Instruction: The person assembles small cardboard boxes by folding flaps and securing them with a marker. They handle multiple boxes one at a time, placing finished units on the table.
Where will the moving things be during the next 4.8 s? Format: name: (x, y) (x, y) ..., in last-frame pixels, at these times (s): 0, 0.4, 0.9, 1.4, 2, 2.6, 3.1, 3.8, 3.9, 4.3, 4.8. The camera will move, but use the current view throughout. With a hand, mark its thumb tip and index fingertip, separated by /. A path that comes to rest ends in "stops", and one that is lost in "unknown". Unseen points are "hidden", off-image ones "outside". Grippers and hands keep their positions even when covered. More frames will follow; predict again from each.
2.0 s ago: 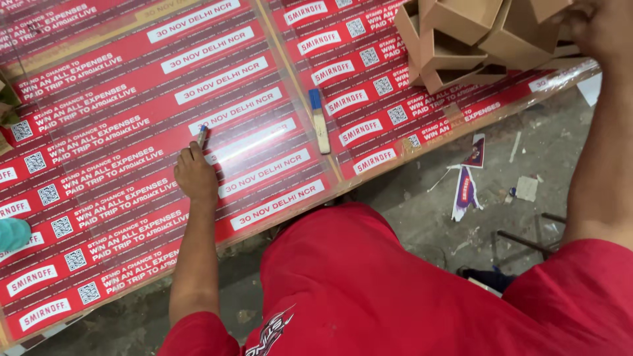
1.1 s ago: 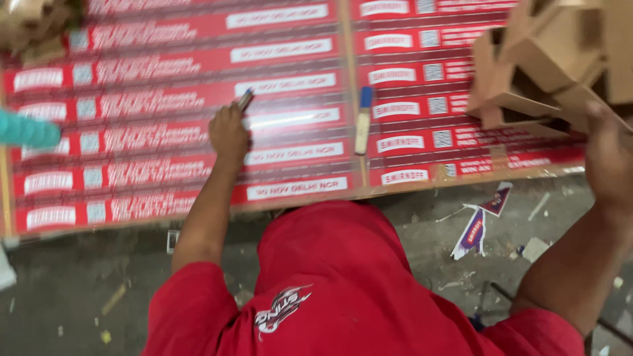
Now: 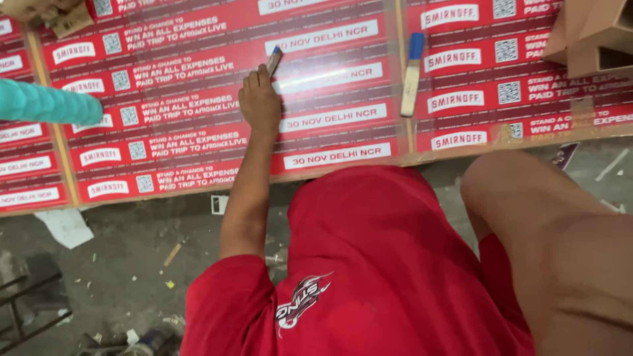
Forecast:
blue-tipped flat stick tool: (273, 62) (274, 62) (278, 61) (275, 64) (274, 65) (279, 20) (261, 14) (296, 43) (330, 88) (294, 27) (317, 69)
small brown cardboard box: hidden hidden hidden outside (307, 53) (328, 78) (320, 77) (326, 94) (319, 63) (328, 79) (345, 107)
left hand: (268, 77)/(263, 62) (271, 75)/(263, 60) (271, 74)/(265, 63) (273, 84)/(266, 72) (269, 81)/(262, 67) (276, 41)/(279, 16) (254, 32)/(254, 19) (286, 70)/(295, 38) (305, 100)/(319, 71) (289, 42)/(282, 46) (300, 86)/(305, 56)
right hand: outside (476, 295)/(547, 290) outside outside (333, 100)/(331, 85) (352, 121)/(347, 106) (345, 117)/(340, 106) (345, 125)/(338, 113) (345, 126)/(339, 117) (348, 125)/(343, 114) (346, 140)/(339, 117)

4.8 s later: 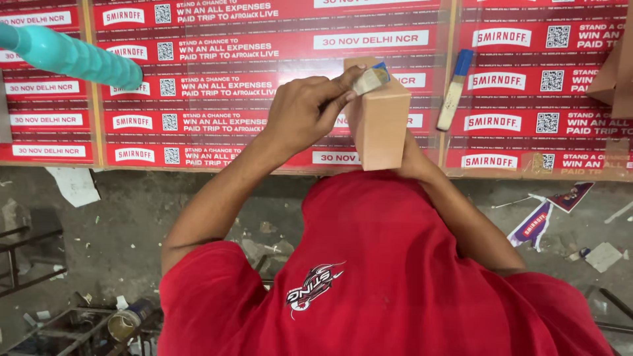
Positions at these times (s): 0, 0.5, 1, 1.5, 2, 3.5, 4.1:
blue-tipped flat stick tool: (369, 80) (386, 121) (376, 112) outside (393, 62) (377, 62) (341, 25)
small brown cardboard box: (379, 117) (363, 90) (363, 72) (375, 73) (391, 84) (393, 122) (410, 95)
left hand: (348, 93)/(360, 65) (363, 132)/(380, 105) (353, 118)/(369, 98) (332, 13)/(332, 14) (378, 77)/(389, 57) (365, 74)/(379, 51) (333, 49)/(341, 14)
right hand: (374, 149)/(372, 126) (370, 138)/(367, 125) (375, 135)/(372, 121) (384, 130)/(383, 110) (395, 117)/(392, 107) (395, 149)/(393, 136) (418, 155)/(420, 141)

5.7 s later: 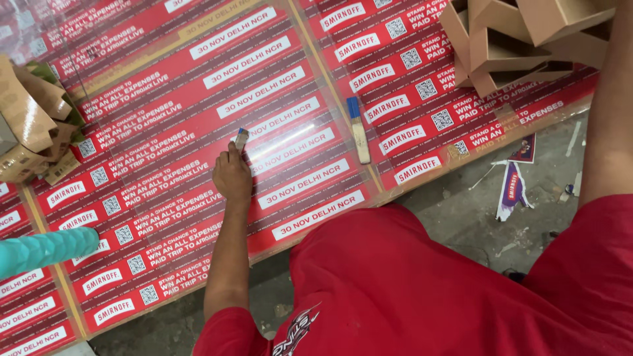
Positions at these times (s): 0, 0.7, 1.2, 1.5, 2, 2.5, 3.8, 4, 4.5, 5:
blue-tipped flat stick tool: (240, 142) (240, 141) (240, 141) (240, 141) (240, 139) (237, 136) (238, 136) (230, 150) (310, 183) (248, 131)
small brown cardboard box: hidden hidden hidden hidden hidden outside (275, 100) (263, 150) (269, 155) (279, 159)
left hand: (239, 148)/(231, 138) (238, 150)/(231, 138) (239, 150)/(231, 138) (238, 149)/(231, 137) (238, 149)/(230, 135) (239, 144)/(227, 136) (240, 145)/(230, 142) (229, 156)/(228, 155) (293, 202)/(298, 179) (247, 150)/(242, 143)

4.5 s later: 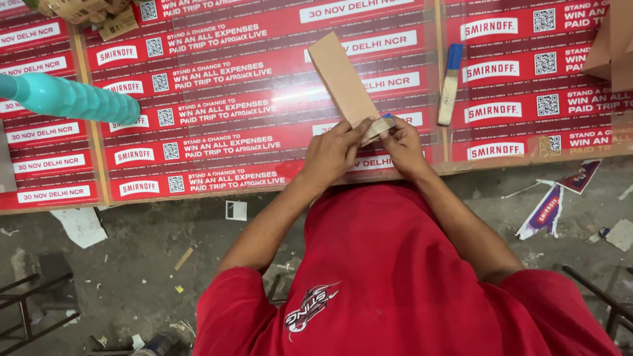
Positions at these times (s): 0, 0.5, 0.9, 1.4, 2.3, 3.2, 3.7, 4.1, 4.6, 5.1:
blue-tipped flat stick tool: (377, 128) (332, 47) (293, 27) (374, 126) (368, 121) (338, 83) (358, 120) (380, 135) (320, 51) (336, 59)
small brown cardboard box: (343, 83) (350, 91) (343, 86) (348, 94) (345, 92) (336, 102) (341, 104) (354, 106) (352, 106) (356, 95)
left hand: (351, 141)/(366, 119) (322, 69)/(320, 60) (292, 36)/(285, 39) (344, 131)/(360, 110) (349, 130)/(358, 112) (324, 96)/(325, 76) (345, 136)/(348, 113) (364, 150)/(369, 126) (311, 71)/(313, 61) (337, 73)/(328, 65)
right hand: (379, 131)/(373, 125) (377, 128)/(374, 123) (377, 125)/(370, 117) (368, 139)/(365, 129) (378, 144)/(375, 134) (374, 138)/(374, 135) (368, 150)/(365, 139) (378, 141)/(377, 138) (376, 150)/(373, 132) (377, 142)/(372, 128)

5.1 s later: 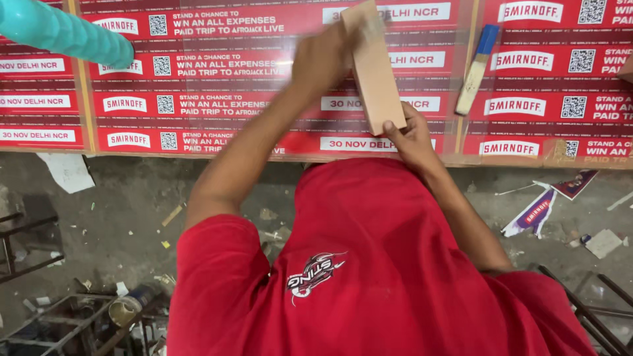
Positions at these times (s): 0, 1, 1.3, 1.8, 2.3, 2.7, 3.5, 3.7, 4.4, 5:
blue-tipped flat stick tool: (358, 25) (397, 81) outside outside (401, 133) outside (417, 90) (435, 61) (307, 58) (365, 16)
small brown cardboard box: (374, 69) (389, 65) (389, 83) (399, 59) (393, 59) (400, 72) (379, 62) (376, 63) (402, 62) (405, 58)
left hand: (356, 41)/(348, 31) (370, 79)/(389, 61) (342, 9)/(342, 5) (346, 24)/(353, 5) (381, 135)/(400, 119) (384, 3)/outside (416, 94)/(424, 93) (435, 79)/(446, 74) (304, 58)/(312, 60) (352, 18)/(369, 6)
right hand: (388, 124)/(384, 108) (388, 133)/(386, 122) (413, 128)/(410, 121) (395, 134)/(464, 99) (382, 124)/(453, 92) (383, 124)/(447, 90) (387, 131)/(436, 89) (385, 131)/(434, 89) (413, 124)/(468, 53) (379, 92)/(402, 17)

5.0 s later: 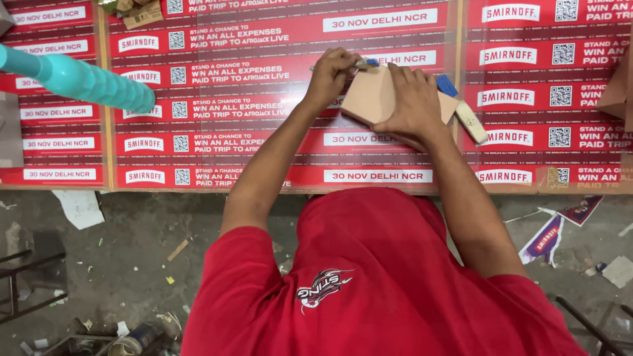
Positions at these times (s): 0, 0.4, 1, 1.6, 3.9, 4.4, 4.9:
blue-tipped flat stick tool: (360, 64) (346, 137) (337, 149) (379, 44) (326, 113) stops
left hand: (349, 66)/(363, 56) (335, 134)/(343, 128) (319, 134)/(320, 130) (358, 54)/(365, 44) (330, 116)/(335, 115) stops

